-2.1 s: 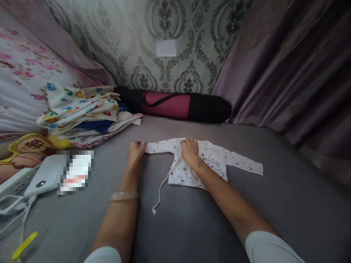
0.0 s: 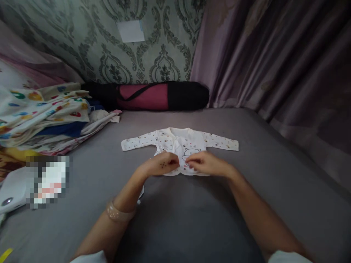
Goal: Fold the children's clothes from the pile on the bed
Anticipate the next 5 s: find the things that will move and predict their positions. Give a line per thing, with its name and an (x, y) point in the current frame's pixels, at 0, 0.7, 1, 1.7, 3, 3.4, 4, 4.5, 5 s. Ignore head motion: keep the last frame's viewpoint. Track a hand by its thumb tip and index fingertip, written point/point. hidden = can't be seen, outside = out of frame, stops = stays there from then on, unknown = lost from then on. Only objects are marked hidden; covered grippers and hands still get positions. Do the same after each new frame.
left hand: (177, 166)/(178, 169) (188, 167)/(184, 152) (187, 167)/(184, 152) (133, 139)/(130, 138) (121, 139)/(123, 137) (121, 139)/(122, 138) (152, 135)/(151, 130) (151, 140)/(146, 135) (134, 143)/(129, 138)
right hand: (191, 163)/(187, 167) (207, 173)/(212, 178) (209, 175)/(214, 180) (169, 139)/(166, 139) (159, 139)/(161, 132) stops

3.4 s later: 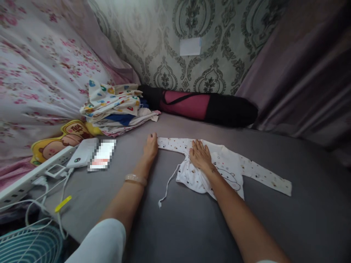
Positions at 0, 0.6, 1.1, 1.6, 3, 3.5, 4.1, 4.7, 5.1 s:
left hand: (156, 138)/(157, 137) (184, 143)/(184, 138) (181, 147)/(177, 140) (165, 145)/(162, 138) (177, 166)/(177, 163) (173, 174)/(170, 173) (181, 160)/(177, 159) (215, 160)/(223, 155) (217, 163)/(223, 161)
right hand: (191, 149)/(193, 142) (191, 149)/(192, 142) (191, 149)/(192, 142) (191, 149)/(192, 142) (191, 162)/(187, 155) (190, 163)/(186, 154) (233, 163)/(226, 158) (214, 174)/(216, 162) (210, 194)/(208, 176)

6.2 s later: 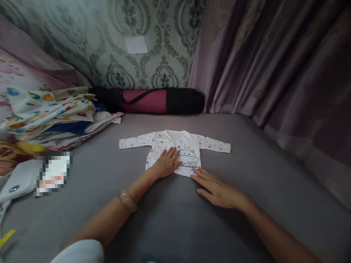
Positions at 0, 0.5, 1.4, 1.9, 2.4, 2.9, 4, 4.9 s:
left hand: (181, 163)/(180, 152) (190, 146)/(192, 141) (201, 145)/(197, 137) (203, 147)/(198, 137) (185, 135)/(186, 133) (176, 135)/(175, 130) (168, 138)/(172, 134) (178, 142)/(179, 135)

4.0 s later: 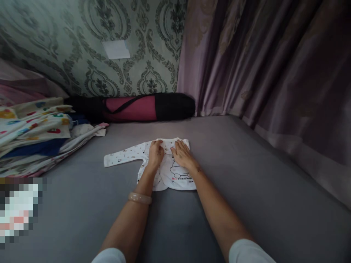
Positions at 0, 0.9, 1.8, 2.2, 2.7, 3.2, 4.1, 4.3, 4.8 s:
left hand: (159, 148)/(164, 142) (171, 151)/(171, 144) (171, 151)/(160, 144) (149, 149)/(145, 143) (112, 156)/(105, 160) (113, 153)/(108, 151) (107, 153)/(106, 151) (107, 153)/(105, 151) (112, 136)/(109, 133)
right hand: (172, 148)/(175, 142) (174, 152)/(175, 144) (175, 149)/(183, 142) (175, 149)/(182, 142) (176, 148)/(182, 142) (162, 144)/(164, 140) (142, 154)/(145, 146) stops

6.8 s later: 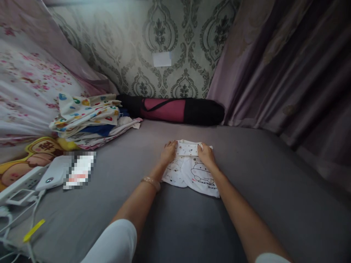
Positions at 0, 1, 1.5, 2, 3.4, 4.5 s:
left hand: (173, 150)/(178, 142) (182, 150)/(183, 144) (183, 152)/(180, 145) (183, 164)/(183, 154) (164, 169)/(165, 169) (184, 184)/(186, 170)
right hand: (199, 147)/(198, 146) (183, 155)/(183, 147) (196, 156)/(196, 148) (197, 169)/(193, 157) (210, 203)/(202, 184) (192, 188)/(188, 174)

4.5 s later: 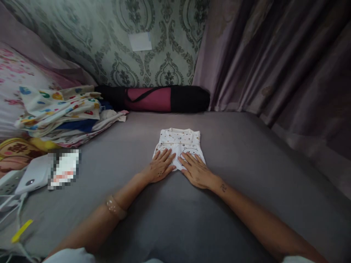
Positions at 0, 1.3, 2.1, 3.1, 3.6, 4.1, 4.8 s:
white patterned baby shirt: (179, 150) (179, 149) (180, 160) (183, 151) stops
left hand: (175, 167)/(176, 155) (154, 163)/(160, 158) (148, 177)/(159, 174) (160, 141)/(162, 139) (160, 139)/(160, 139) (160, 140)/(158, 140) (177, 152)/(174, 144)
right hand: (182, 170)/(178, 159) (205, 167)/(196, 161) (217, 180)/(203, 176) (202, 144)/(200, 142) (204, 141)/(204, 141) (205, 143)/(204, 145) (180, 155)/(178, 147)

